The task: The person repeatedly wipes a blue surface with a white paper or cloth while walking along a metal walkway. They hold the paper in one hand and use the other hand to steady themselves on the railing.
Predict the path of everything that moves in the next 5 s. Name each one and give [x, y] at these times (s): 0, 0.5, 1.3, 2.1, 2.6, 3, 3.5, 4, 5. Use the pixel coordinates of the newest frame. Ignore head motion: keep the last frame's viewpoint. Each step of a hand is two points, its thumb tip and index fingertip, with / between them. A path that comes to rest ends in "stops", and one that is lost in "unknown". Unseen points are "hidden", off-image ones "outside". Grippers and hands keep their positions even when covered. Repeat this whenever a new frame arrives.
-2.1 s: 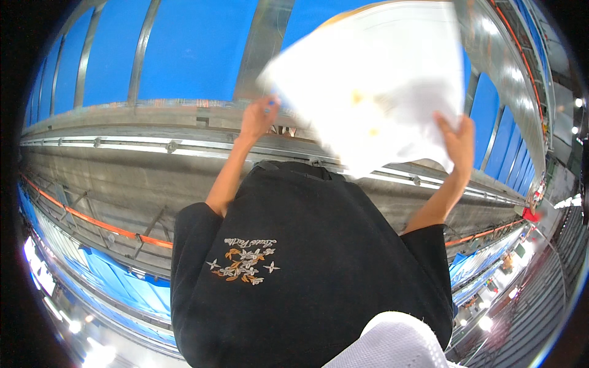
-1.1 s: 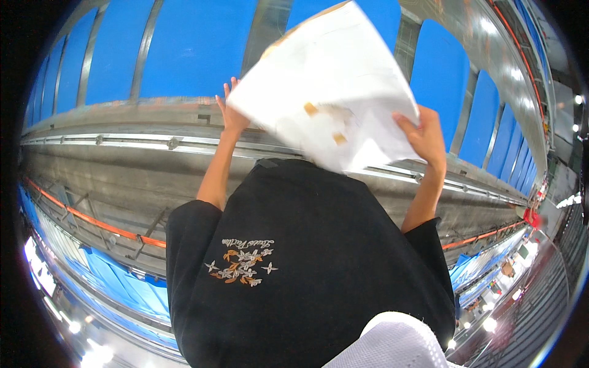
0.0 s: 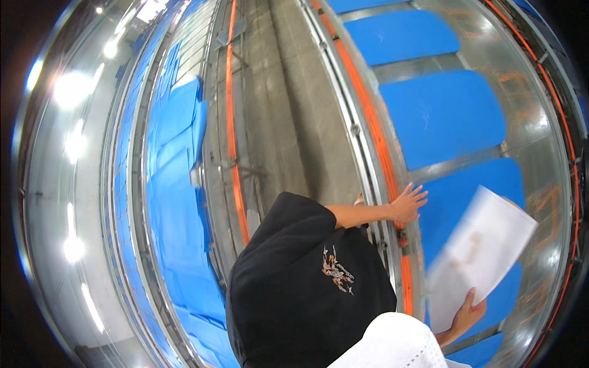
white folded paper sheet with tape patches: [474, 253] [500, 292] [481, 261] [519, 298] [523, 215] [457, 118] [443, 104] [451, 114] [425, 36]
left hand: [419, 218]/[427, 201] [416, 213]/[428, 199] [414, 178]/[422, 159] [399, 182]/[410, 167] [393, 114]/[401, 101] [379, 109]/[392, 102] [387, 85]/[394, 82] [380, 69]/[384, 58] [361, 50]/[364, 39]
right hand: [478, 295]/[482, 291] [483, 308]/[485, 314] [481, 306]/[484, 306] [482, 310]/[489, 310] [502, 214]/[507, 226] [476, 138]/[481, 149] [474, 126]/[477, 137] [473, 134]/[479, 143] [415, 45]/[422, 49]

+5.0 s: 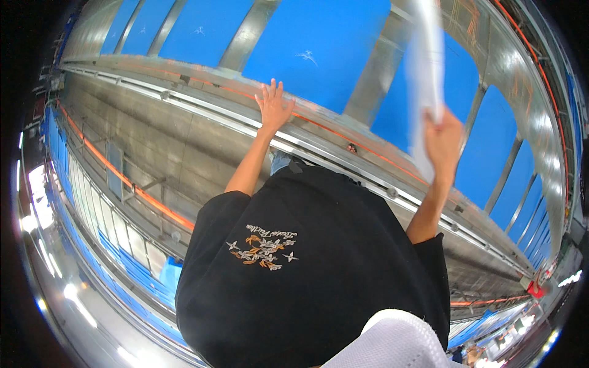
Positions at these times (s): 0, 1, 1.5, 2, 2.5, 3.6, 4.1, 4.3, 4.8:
white folded paper sheet with tape patches: [426, 78] [411, 7] [429, 15] [440, 46] [349, 4] [158, 35] [158, 38] outside [192, 9]
left hand: [293, 100]/[280, 82] [257, 84]/[256, 68] [265, 93]/[267, 72] [261, 101]/[262, 81] [207, 70]/[202, 57] [164, 63]/[167, 53] [151, 46]/[146, 40] [162, 59]/[158, 48] [162, 58]/[161, 49]
right hand: [434, 114]/[436, 107] [385, 57]/[396, 54] [408, 54]/[422, 46] [426, 77]/[439, 72] [361, 24]/[381, 20] [164, 19]/[174, 15] [164, 28]/[174, 23] outside [189, 9]/[202, 4]

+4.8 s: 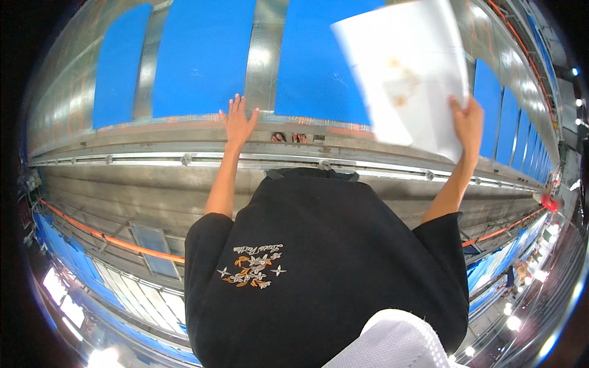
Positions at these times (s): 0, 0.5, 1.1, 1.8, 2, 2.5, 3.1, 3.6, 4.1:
white folded paper sheet with tape patches: [407, 75] [352, 78] [177, 83] [216, 5] [173, 48] [184, 22] [160, 71] [153, 61] [84, 40]
left hand: [255, 112]/[240, 98] [247, 117]/[234, 101] [173, 133]/[167, 116] [156, 115]/[159, 107] [136, 109]/[133, 101] [152, 120]/[140, 109] [153, 118]/[144, 107] [144, 118]/[142, 106] [108, 127]/[103, 116]
right hand: [447, 99]/[450, 93] [418, 94]/[418, 89] [203, 64]/[218, 56] [217, 24]/[231, 8] [180, 72]/[189, 55] [191, 63]/[195, 37] [185, 84]/[189, 63] [155, 86]/[166, 68] [88, 75]/[90, 58]

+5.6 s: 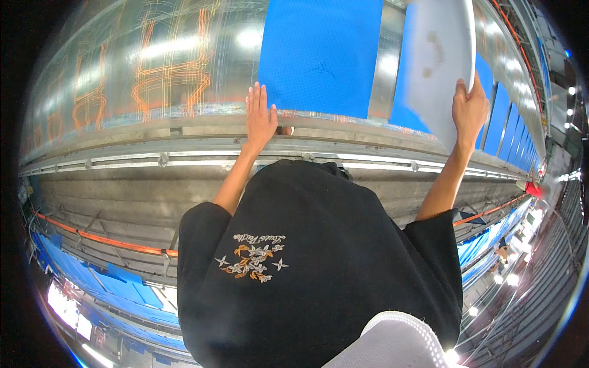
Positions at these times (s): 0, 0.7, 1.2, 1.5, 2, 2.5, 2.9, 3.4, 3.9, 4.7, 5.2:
white folded paper sheet with tape patches: [440, 60] [419, 59] [471, 129] [448, 164] [451, 175] [350, 75] [488, 123] [444, 114] [411, 122] [458, 148] [448, 132]
left hand: [274, 105]/[264, 85] [281, 81]/[271, 64] [313, 88]/[312, 67] [314, 90]/[314, 68] [314, 84]/[308, 60] [256, 101]/[242, 85] [220, 112]/[238, 99] [241, 100]/[271, 87] [253, 105]/[258, 104] [285, 91]/[276, 72] [285, 132]/[277, 120]
right hand: [454, 84]/[460, 65] [430, 102]/[433, 84] [476, 159]/[479, 156] [458, 192]/[462, 189] [455, 209]/[459, 207] [397, 137]/[401, 118] [481, 138]/[490, 134] [470, 154]/[473, 153] [453, 158]/[458, 158] [463, 154]/[470, 153] [451, 184]/[451, 178]

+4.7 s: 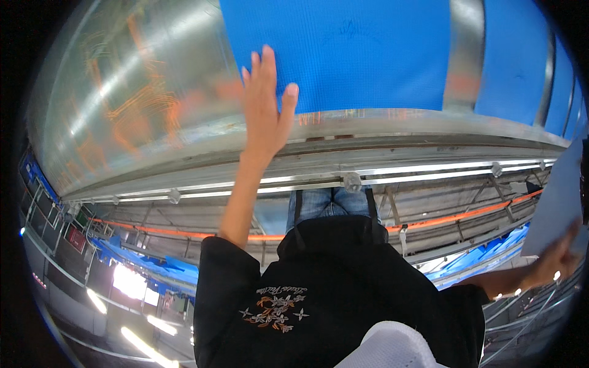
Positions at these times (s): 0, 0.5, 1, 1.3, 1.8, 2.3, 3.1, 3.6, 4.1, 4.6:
white folded paper sheet with tape patches: [560, 202] [563, 202] [507, 244] [521, 248] [541, 223] [536, 169] [546, 158] [558, 184] [567, 198] [566, 203]
left hand: [293, 84]/[270, 51] [309, 147]/[296, 124] [501, 220]/[500, 199] [518, 227]/[519, 210] [543, 217]/[544, 212] [538, 167]/[537, 164] [547, 157]/[546, 154] [559, 181]/[559, 179] [569, 198]/[569, 196] [571, 200]/[571, 199]
right hand: [563, 220]/[569, 216] [531, 273]/[536, 256] [492, 278]/[497, 269] [505, 283]/[510, 274] [504, 235]/[502, 231] [474, 193]/[469, 193] [528, 191]/[524, 190] [531, 185]/[528, 183] [561, 208]/[561, 200] [563, 205]/[561, 203]

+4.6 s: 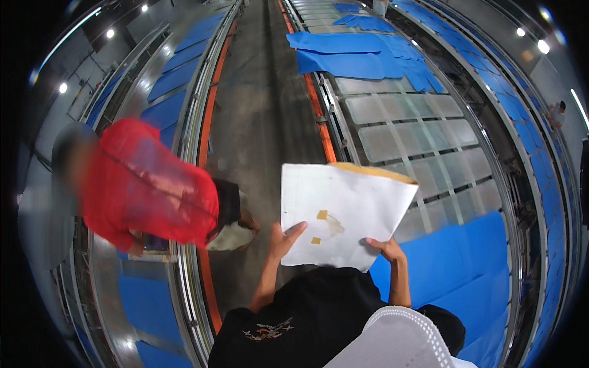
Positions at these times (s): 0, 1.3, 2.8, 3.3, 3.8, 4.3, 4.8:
white folded paper sheet with tape patches: [341, 213] [268, 33] [243, 3] outside [218, 6] stops
left hand: [304, 224]/[302, 219] [252, 34]/[252, 35] [236, 6]/[236, 9] [227, 15]/[225, 17] [229, 19]/[224, 21] stops
right hand: [366, 241]/[367, 227] [286, 34]/[291, 36] outside/[253, 0] outside [222, 0]/[220, 1] [217, 2]/[214, 4] [216, 3]/[214, 5]

